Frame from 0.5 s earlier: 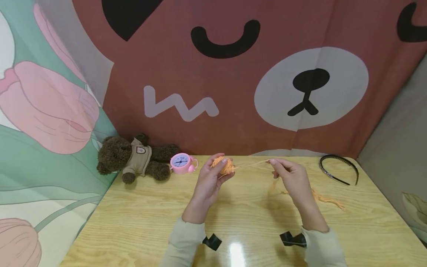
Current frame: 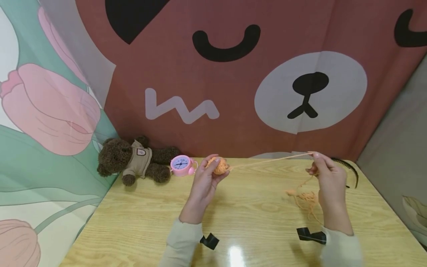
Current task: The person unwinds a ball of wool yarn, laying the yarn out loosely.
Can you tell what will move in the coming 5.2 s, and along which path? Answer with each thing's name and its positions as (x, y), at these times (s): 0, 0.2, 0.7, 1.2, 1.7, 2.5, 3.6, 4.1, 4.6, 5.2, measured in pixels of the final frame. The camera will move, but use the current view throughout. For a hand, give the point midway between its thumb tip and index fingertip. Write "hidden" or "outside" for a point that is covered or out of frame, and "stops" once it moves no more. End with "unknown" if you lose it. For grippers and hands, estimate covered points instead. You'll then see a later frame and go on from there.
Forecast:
orange yarn ball: (218, 166) (215, 165) (210, 162) (230, 169) (228, 171) (226, 169) (226, 169) (231, 171) (236, 174) (226, 168)
left hand: (220, 157) (217, 155) (210, 154) (232, 161) (232, 161) (231, 161) (229, 161) (235, 164) (240, 167) (231, 163)
right hand: (314, 153) (336, 154) (334, 158) (264, 165) (254, 177) (306, 155) (315, 160) (284, 158) (252, 172) (286, 161)

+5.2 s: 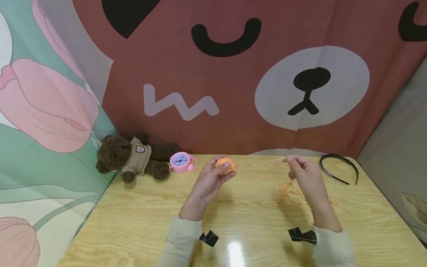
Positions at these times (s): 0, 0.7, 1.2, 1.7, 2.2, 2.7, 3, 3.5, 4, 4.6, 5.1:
orange yarn ball: (225, 165) (221, 163) (229, 168) (236, 173) (241, 178) (232, 170) (227, 166) (222, 163) (228, 164) (229, 166) (226, 165)
left hand: (231, 161) (224, 155) (234, 161) (242, 166) (248, 169) (238, 163) (231, 159) (225, 156) (231, 158) stops
right hand: (287, 159) (327, 160) (297, 161) (262, 168) (251, 182) (282, 161) (303, 153) (324, 152) (267, 162) (247, 177) (319, 148)

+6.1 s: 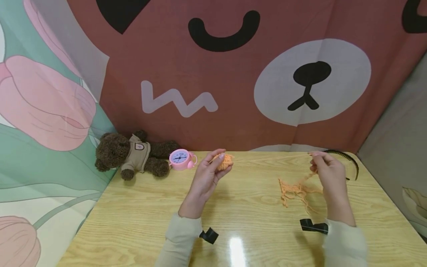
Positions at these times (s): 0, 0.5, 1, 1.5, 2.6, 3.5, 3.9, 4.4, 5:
orange yarn ball: (224, 161) (228, 164) (233, 165) (233, 167) (215, 153) (212, 153) (223, 156) (235, 163) (229, 158)
left hand: (226, 153) (232, 156) (238, 159) (239, 159) (214, 148) (210, 148) (223, 151) (235, 157) (227, 155)
right hand: (314, 154) (285, 157) (236, 182) (285, 152) (332, 145) (330, 152) (287, 153) (248, 172) (283, 155)

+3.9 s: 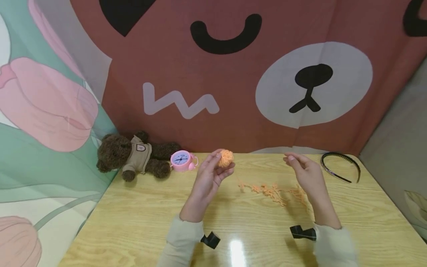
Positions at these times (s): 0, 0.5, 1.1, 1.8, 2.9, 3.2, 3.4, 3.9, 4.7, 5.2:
orange yarn ball: (225, 158) (237, 165) (230, 160) (215, 156) (229, 161) (224, 159) (219, 157) (218, 158) (231, 164) (231, 165)
left hand: (224, 153) (236, 159) (229, 156) (218, 152) (234, 157) (228, 155) (222, 152) (221, 152) (235, 159) (236, 159)
right hand: (289, 155) (249, 174) (285, 157) (339, 147) (243, 173) (252, 172) (276, 160) (337, 149) (275, 157) (256, 172)

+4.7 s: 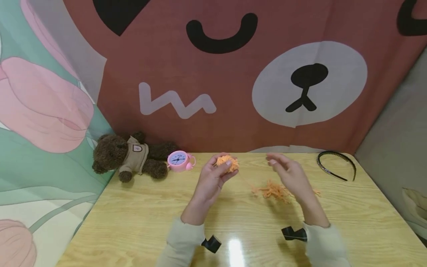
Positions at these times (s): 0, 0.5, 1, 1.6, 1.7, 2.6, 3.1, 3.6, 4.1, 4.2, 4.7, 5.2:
orange yarn ball: (228, 164) (228, 165) (216, 160) (219, 160) (224, 162) (227, 164) (222, 162) (217, 156) (210, 152) (208, 152) (202, 153) (204, 153)
left hand: (232, 159) (233, 159) (219, 152) (223, 153) (227, 155) (232, 158) (225, 156) (214, 151) (206, 149) (206, 150) (201, 150) (202, 150)
right hand: (272, 157) (253, 171) (309, 149) (304, 155) (294, 155) (267, 163) (285, 156) (304, 149) (308, 148) (307, 149) (315, 148) (323, 149)

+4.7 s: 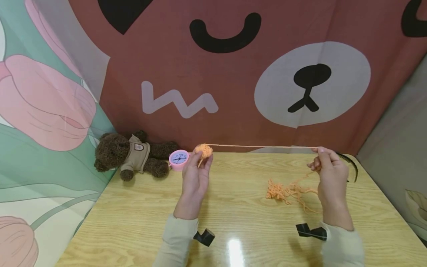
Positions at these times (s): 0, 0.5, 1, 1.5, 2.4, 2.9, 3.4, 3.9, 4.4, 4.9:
orange yarn ball: (204, 152) (206, 152) (225, 167) (234, 178) (222, 170) (231, 174) (225, 170) (218, 165) (214, 163) (224, 168)
left hand: (203, 149) (204, 149) (229, 153) (246, 165) (230, 158) (239, 163) (231, 159) (222, 155) (219, 152) (230, 158)
right hand: (318, 148) (326, 149) (260, 160) (257, 170) (339, 146) (261, 158) (267, 167) (341, 148) (337, 151) (288, 157)

